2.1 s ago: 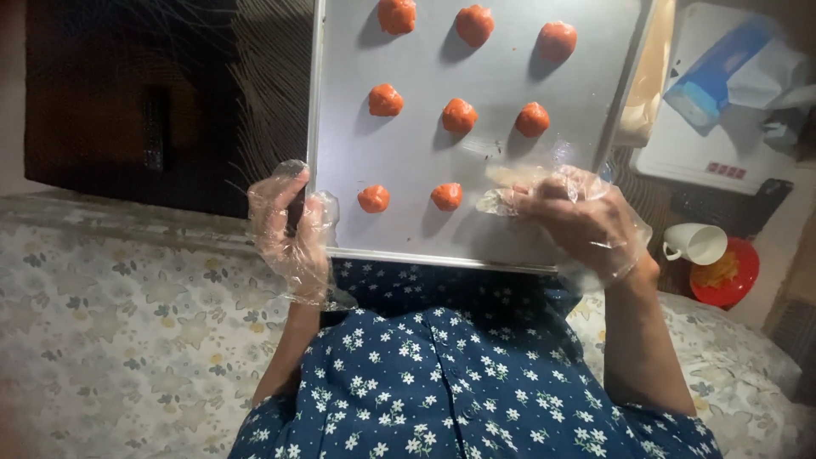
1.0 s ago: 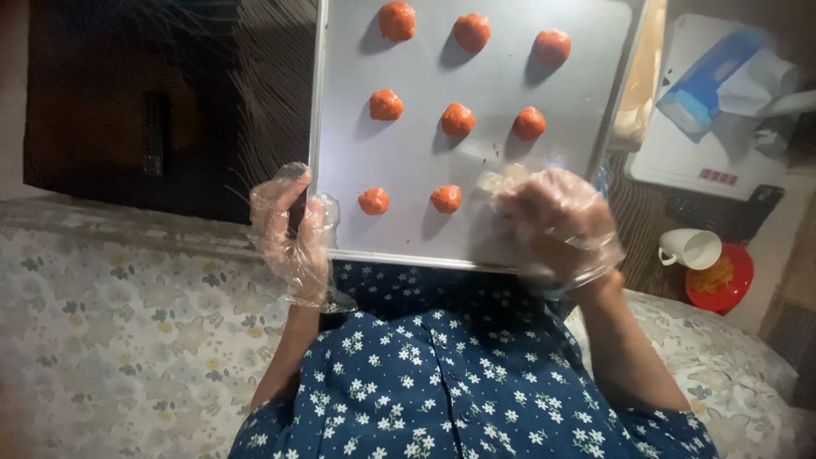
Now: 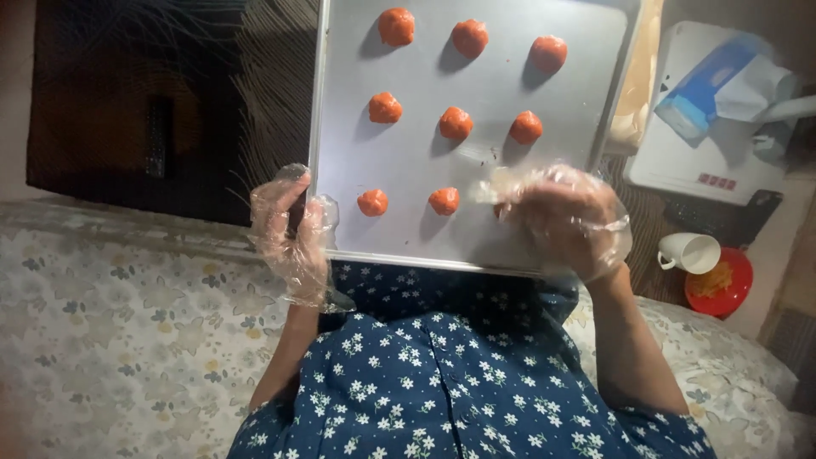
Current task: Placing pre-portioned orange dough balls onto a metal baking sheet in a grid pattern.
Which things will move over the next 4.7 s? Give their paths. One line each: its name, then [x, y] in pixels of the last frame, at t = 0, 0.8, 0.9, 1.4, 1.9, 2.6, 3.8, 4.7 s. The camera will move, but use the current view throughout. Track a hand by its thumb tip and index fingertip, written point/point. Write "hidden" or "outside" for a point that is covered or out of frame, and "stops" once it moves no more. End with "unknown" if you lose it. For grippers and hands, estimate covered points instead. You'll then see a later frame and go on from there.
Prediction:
right hand: [545, 195]/[511, 165] [532, 221]/[533, 227] [536, 216]/[532, 220] [542, 198]/[538, 203] [552, 208]/[545, 211] [524, 207]/[512, 209] [555, 176]/[561, 123] [614, 150]/[566, 110]

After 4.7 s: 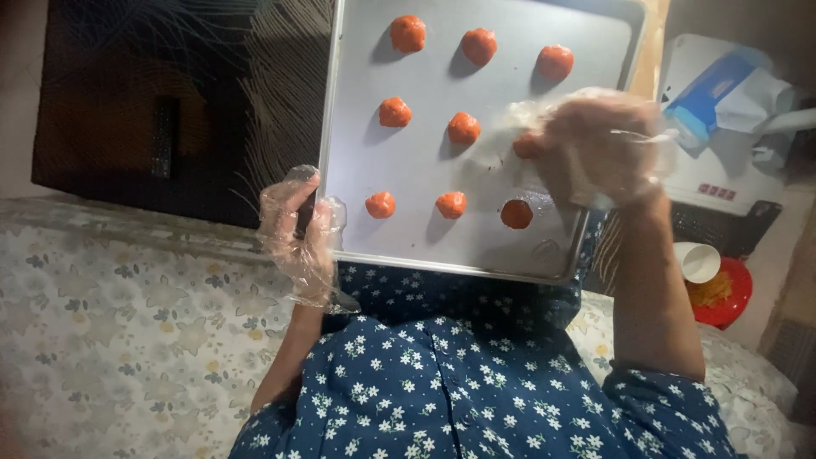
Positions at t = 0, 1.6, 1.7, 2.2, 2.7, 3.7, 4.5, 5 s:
right hand: [619, 157]/[573, 118] [565, 142]/[538, 141] [559, 141]/[560, 143] [542, 173]/[521, 162] [526, 197]/[508, 171] [577, 190]/[558, 144] [564, 162]/[531, 136] [535, 154]/[537, 138]

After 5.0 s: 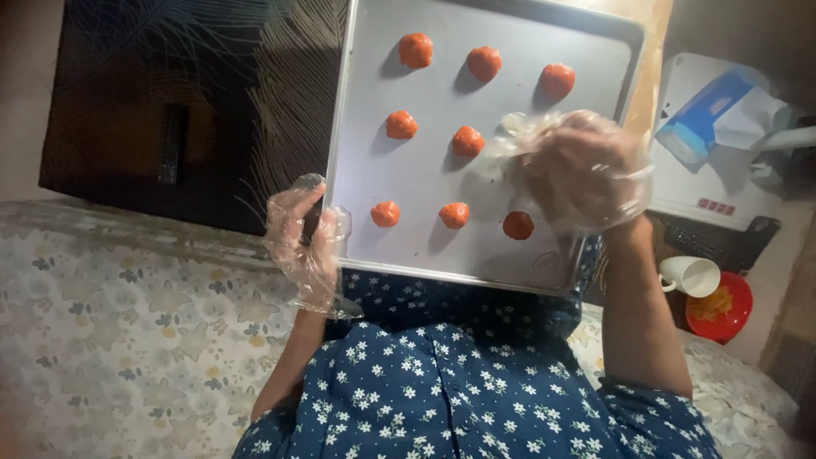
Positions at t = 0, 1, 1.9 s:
right hand: [536, 164]/[538, 149] [567, 137]/[562, 143] [565, 162]/[556, 159]

